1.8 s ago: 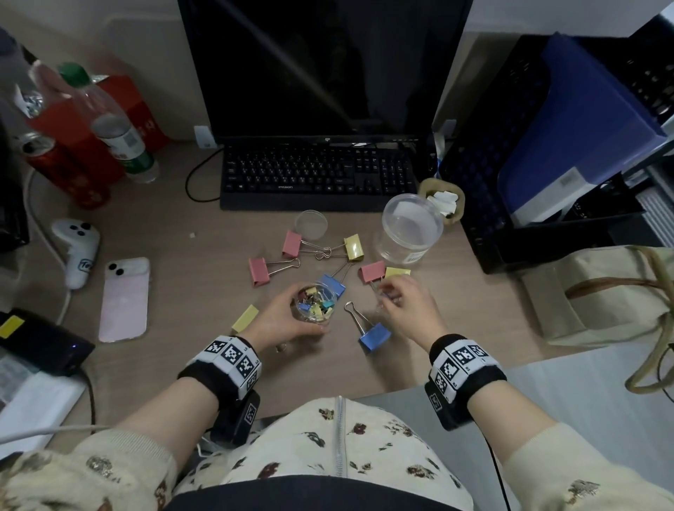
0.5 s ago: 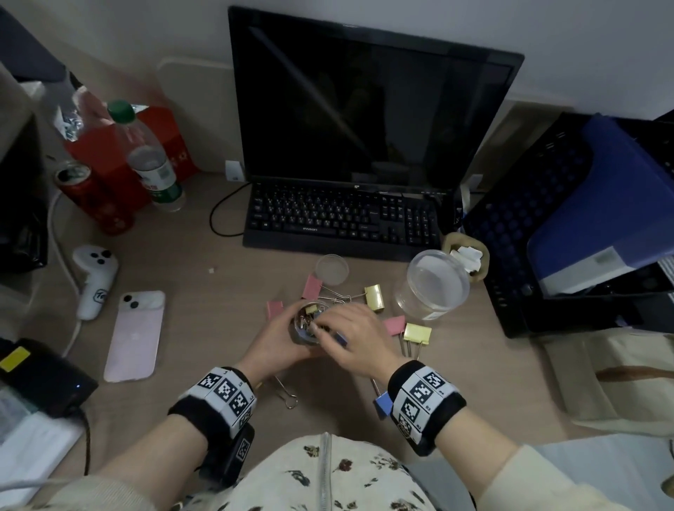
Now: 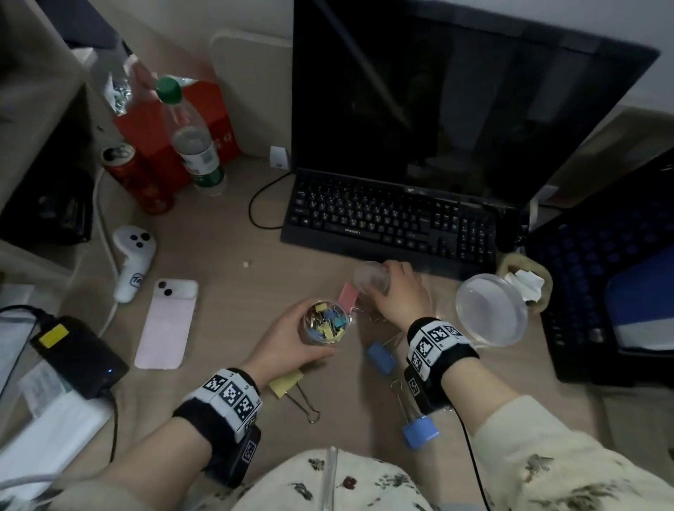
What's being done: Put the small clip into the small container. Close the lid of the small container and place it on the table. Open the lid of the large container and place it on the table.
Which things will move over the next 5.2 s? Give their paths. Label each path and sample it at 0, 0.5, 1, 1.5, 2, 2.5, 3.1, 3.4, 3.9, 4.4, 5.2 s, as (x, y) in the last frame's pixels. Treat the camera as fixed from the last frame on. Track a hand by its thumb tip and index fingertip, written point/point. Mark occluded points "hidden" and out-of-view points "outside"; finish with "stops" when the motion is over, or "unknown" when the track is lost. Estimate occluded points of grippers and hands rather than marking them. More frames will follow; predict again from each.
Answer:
small clear container of little clips: (325, 322) (325, 322) (315, 328) (344, 354) (332, 360) (348, 371) (351, 344) (360, 324) (340, 266) (331, 271) (333, 275)
small clear round lid: (371, 278) (365, 283) (362, 305) (358, 336) (337, 352) (346, 346) (356, 341) (364, 323) (342, 263) (333, 267) (334, 271)
large clear plastic container: (485, 314) (485, 314) (485, 314) (485, 314) (485, 314) (485, 314) (485, 314) (485, 314) (485, 314) (489, 297) (401, 359)
large clear round lid: (492, 309) (492, 309) (492, 309) (492, 309) (492, 309) (492, 309) (492, 309) (492, 309) (492, 309) (496, 291) (418, 352)
left hand: (339, 353)/(329, 306) (339, 352)/(325, 303) (333, 359)/(319, 311) (371, 391)/(360, 327) (357, 396)/(352, 351) (368, 385)/(367, 347) (360, 375)/(352, 342) (368, 348)/(360, 327) (355, 296)/(347, 258) (350, 297)/(311, 242) (419, 418)/(409, 312)
right hand: (368, 284)/(386, 264) (355, 294)/(382, 271) (386, 283)/(392, 293) (352, 342)/(351, 310) (335, 368)/(328, 328) (355, 350)/(331, 327) (334, 359)/(341, 307) (339, 340)/(358, 288) (433, 300)/(468, 268) (452, 304)/(503, 265) (396, 392)/(415, 300)

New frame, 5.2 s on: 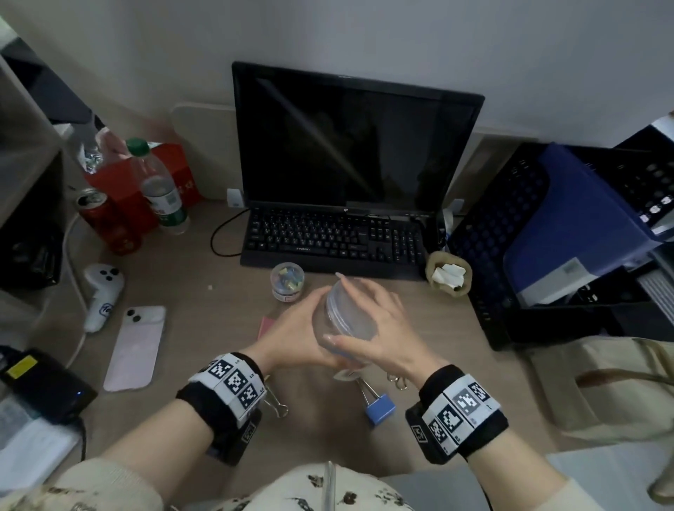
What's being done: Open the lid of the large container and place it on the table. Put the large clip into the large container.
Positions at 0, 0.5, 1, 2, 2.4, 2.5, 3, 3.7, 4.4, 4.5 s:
large clear plastic container: (342, 325) (346, 334) (350, 340) (333, 326) (329, 317) (329, 313) (294, 338) (301, 355) (299, 363) (295, 365)
large clear round lid: (351, 311) (356, 320) (388, 308) (423, 316) (412, 313) stops
large blue binder clip: (380, 409) (380, 409) (380, 409) (380, 409) (380, 409) (380, 409) (380, 409) (374, 385) (292, 347) (285, 348)
left hand: (358, 362)/(344, 288) (362, 378)/(349, 295) (359, 383)/(344, 302) (350, 370)/(315, 292) (349, 358)/(306, 286) (349, 354)/(302, 286) (266, 315)/(278, 320) (284, 338)/(280, 320) (288, 344)/(295, 328) (287, 342)/(291, 328)
right hand: (332, 336)/(344, 272) (331, 334)/(359, 279) (391, 319)/(374, 284) (442, 336)/(446, 319) (381, 305)/(376, 297) (365, 303)/(355, 298) (351, 354)/(358, 354) (375, 352)/(376, 356) (289, 362)/(294, 359) (285, 367)/(284, 361)

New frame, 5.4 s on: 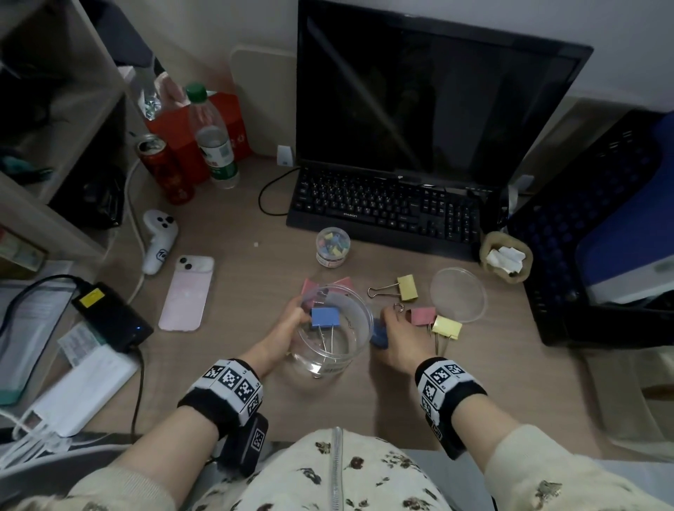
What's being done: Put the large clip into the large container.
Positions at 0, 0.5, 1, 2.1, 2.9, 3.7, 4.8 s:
large clear plastic container: (330, 331) (340, 338) (340, 355) (340, 332) (342, 327) (347, 329) (278, 307)
large blue binder clip: (325, 317) (339, 323) (343, 335) (339, 315) (340, 310) (343, 312) (270, 295)
large blue binder clip: (379, 334) (376, 313) (352, 373) (354, 346) (356, 342) (367, 344) (293, 318)
large pink binder clip: (422, 316) (422, 316) (422, 316) (418, 314) (416, 318) (359, 313) (265, 331)
left hand: (310, 317)/(319, 303) (326, 305)/(340, 306) (332, 322)/(348, 320) (326, 318)/(335, 295) (325, 312)/(336, 291) (338, 296)/(345, 290) (245, 283)/(259, 276)
right hand: (379, 347)/(383, 322) (368, 327)/(364, 294) (353, 371)/(331, 365) (414, 317)/(420, 298) (405, 321)/(428, 306) (365, 329)/(353, 293) (329, 360)/(338, 340)

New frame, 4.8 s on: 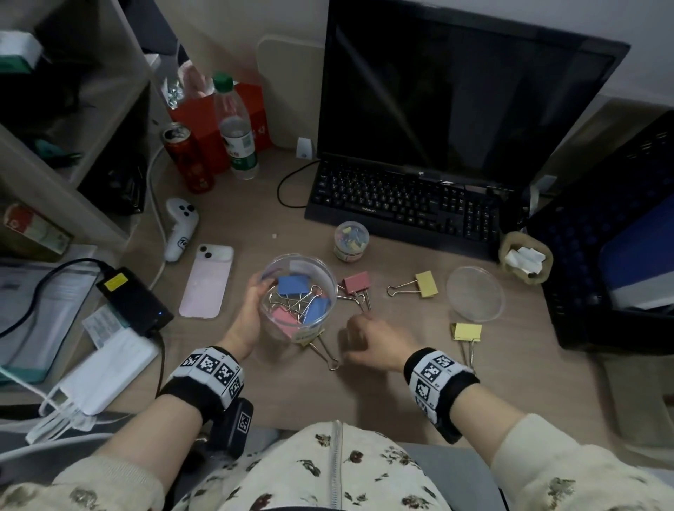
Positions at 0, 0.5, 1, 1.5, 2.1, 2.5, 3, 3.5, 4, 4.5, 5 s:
large clear plastic container: (298, 298) (298, 306) (321, 307) (345, 315) (358, 308) (369, 307) (372, 304) (376, 307) (374, 308) (372, 314) (367, 332)
large blue binder clip: (293, 286) (293, 292) (319, 293) (344, 300) (370, 292) (376, 296) (379, 292) (383, 295) (381, 297) (379, 302) (378, 315)
large blue binder clip: (315, 310) (315, 317) (338, 321) (360, 328) (377, 323) (387, 320) (390, 314) (394, 318) (391, 320) (390, 326) (385, 345)
large pink binder clip: (285, 321) (284, 328) (308, 329) (331, 331) (345, 322) (357, 323) (361, 319) (363, 323) (360, 324) (355, 332) (349, 351)
large yellow binder clip: (306, 338) (321, 343) (361, 332) (364, 282) (352, 296) (359, 298) (361, 295) (365, 298) (363, 300) (361, 305) (361, 319)
large yellow binder clip: (468, 332) (468, 332) (468, 332) (468, 332) (468, 332) (468, 332) (463, 340) (458, 349) (461, 351) (457, 370) (409, 330)
left hand: (268, 273)/(280, 267) (271, 280)/(282, 272) (300, 281)/(308, 272) (329, 285)/(336, 280) (352, 278)/(363, 271) (353, 283)/(364, 283) (351, 283)/(367, 277) (359, 284)/(367, 280) (352, 285)/(361, 282) (349, 287)/(365, 289) (356, 300)/(369, 301)
right hand: (346, 353)/(354, 334) (351, 356)/(349, 346) (384, 333)/(389, 341) (399, 284)/(402, 287) (364, 324)/(365, 316) (460, 293)/(460, 287) (450, 345)/(463, 326) (449, 332)/(464, 332) (437, 365)/(452, 337) (445, 382)/(453, 353) (400, 349)/(389, 308)

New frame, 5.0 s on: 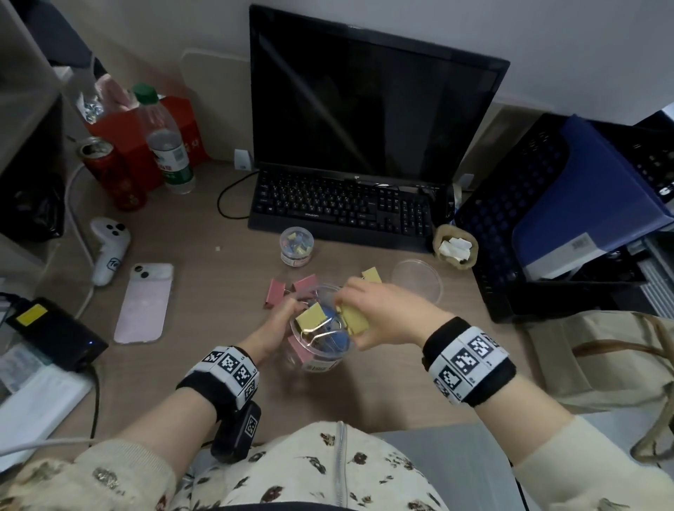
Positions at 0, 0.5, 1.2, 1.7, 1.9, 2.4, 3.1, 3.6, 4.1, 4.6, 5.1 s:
large clear plastic container: (319, 331) (310, 340) (312, 316) (306, 304) (310, 306) (319, 310) (329, 316) (315, 313) (289, 303) (261, 292) (269, 294)
large blue binder clip: (327, 313) (318, 306) (306, 296) (302, 286) (305, 288) (310, 293) (321, 293) (307, 291) (278, 280) (249, 275) (259, 277)
large blue binder clip: (337, 340) (324, 354) (326, 328) (324, 316) (327, 318) (334, 323) hidden hidden hidden hidden hidden
large pink binder clip: (302, 351) (293, 359) (292, 335) (289, 321) (292, 324) (303, 332) (319, 341) (304, 339) (275, 330) (247, 318) (255, 320)
large pink binder clip: (305, 284) (305, 284) hidden hidden hidden hidden hidden hidden hidden (310, 284) (326, 285)
large yellow binder clip: (312, 318) (302, 326) (293, 303) (287, 295) (290, 296) (298, 304) (311, 316) (296, 302) (267, 293) (236, 289) (245, 290)
large yellow binder clip: (354, 319) (340, 311) (324, 301) (318, 287) (322, 290) (331, 298) (338, 298) (321, 296) (294, 284) (267, 274) (277, 278)
large yellow binder clip: (372, 276) (372, 276) (372, 283) (373, 288) (378, 301) (390, 301) (342, 317) (324, 315) (307, 313) (275, 302) (283, 305)
left hand: (305, 300)/(319, 301) (304, 312)/(317, 301) (301, 292)/(312, 290) (287, 283)/(301, 277) (291, 288)/(303, 280) (300, 293)/(311, 289) (321, 300)/(320, 280) (305, 299)/(304, 278) (273, 286)/(277, 280) (238, 276)/(252, 277) (244, 280)/(260, 271)
right hand: (350, 340)/(336, 303) (334, 337)/(318, 314) (343, 272)/(338, 258) (376, 298)/(371, 277) (378, 311)/(378, 291) (380, 309)/(389, 295) (329, 325)/(340, 305) (319, 316)/(331, 302) (298, 273)/(307, 276) (315, 321)/(316, 294) (332, 302)/(332, 300)

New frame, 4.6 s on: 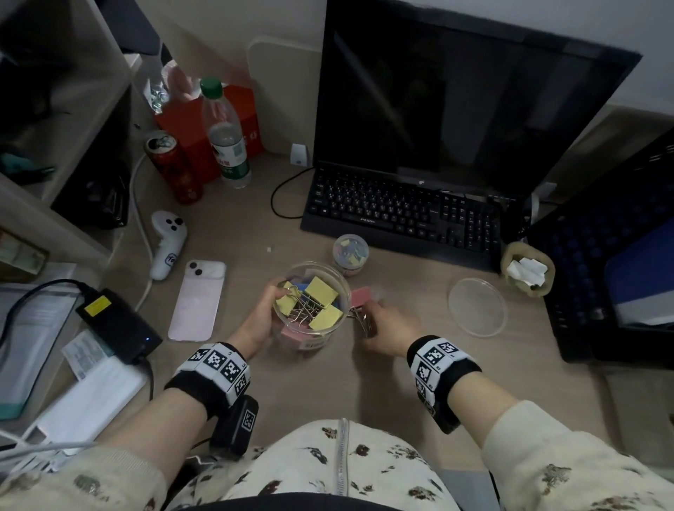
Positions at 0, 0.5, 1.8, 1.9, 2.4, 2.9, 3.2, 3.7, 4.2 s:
large clear plastic container: (312, 306) (321, 309) (368, 351) (367, 350) (335, 324) (298, 305) (303, 309) (339, 319) (355, 324)
large blue binder clip: (301, 287) (311, 291) hidden hidden (333, 298) (292, 282) (296, 285) hidden hidden
large blue binder clip: hidden hidden hidden hidden (367, 330) (327, 307) (331, 312) hidden hidden
large pink binder clip: (360, 297) (378, 301) (354, 359) (353, 357) (313, 334) (277, 317) (283, 323) (326, 336) (342, 340)
large pink binder clip: hidden hidden hidden hidden hidden (337, 318) (351, 302) (397, 275) (349, 308)
large yellow binder clip: (286, 300) (296, 303) (349, 329) (348, 329) (312, 310) (273, 295) (278, 300) (317, 310) hidden
large yellow binder clip: (321, 292) (330, 297) hidden hidden (352, 308) (310, 289) (314, 294) (345, 304) hidden
large yellow binder clip: (325, 318) (334, 324) (380, 372) (377, 372) (349, 343) (311, 320) (316, 326) (355, 333) hidden
left hand: (289, 288)/(304, 289) (297, 294)/(312, 283) (355, 321)/(370, 309) (353, 322)/(370, 309) (310, 298)/(336, 298) (267, 285)/(290, 277) (277, 293)/(295, 283) (326, 312)/(323, 293) (337, 326)/(330, 300)
right hand: (364, 338)/(366, 308) (384, 321)/(383, 317) (374, 351)/(374, 345) (371, 353)/(375, 351) (383, 304)/(383, 288) (351, 342)/(359, 323) (373, 335)/(367, 324) (417, 307)/(409, 317) (367, 320)/(372, 330)

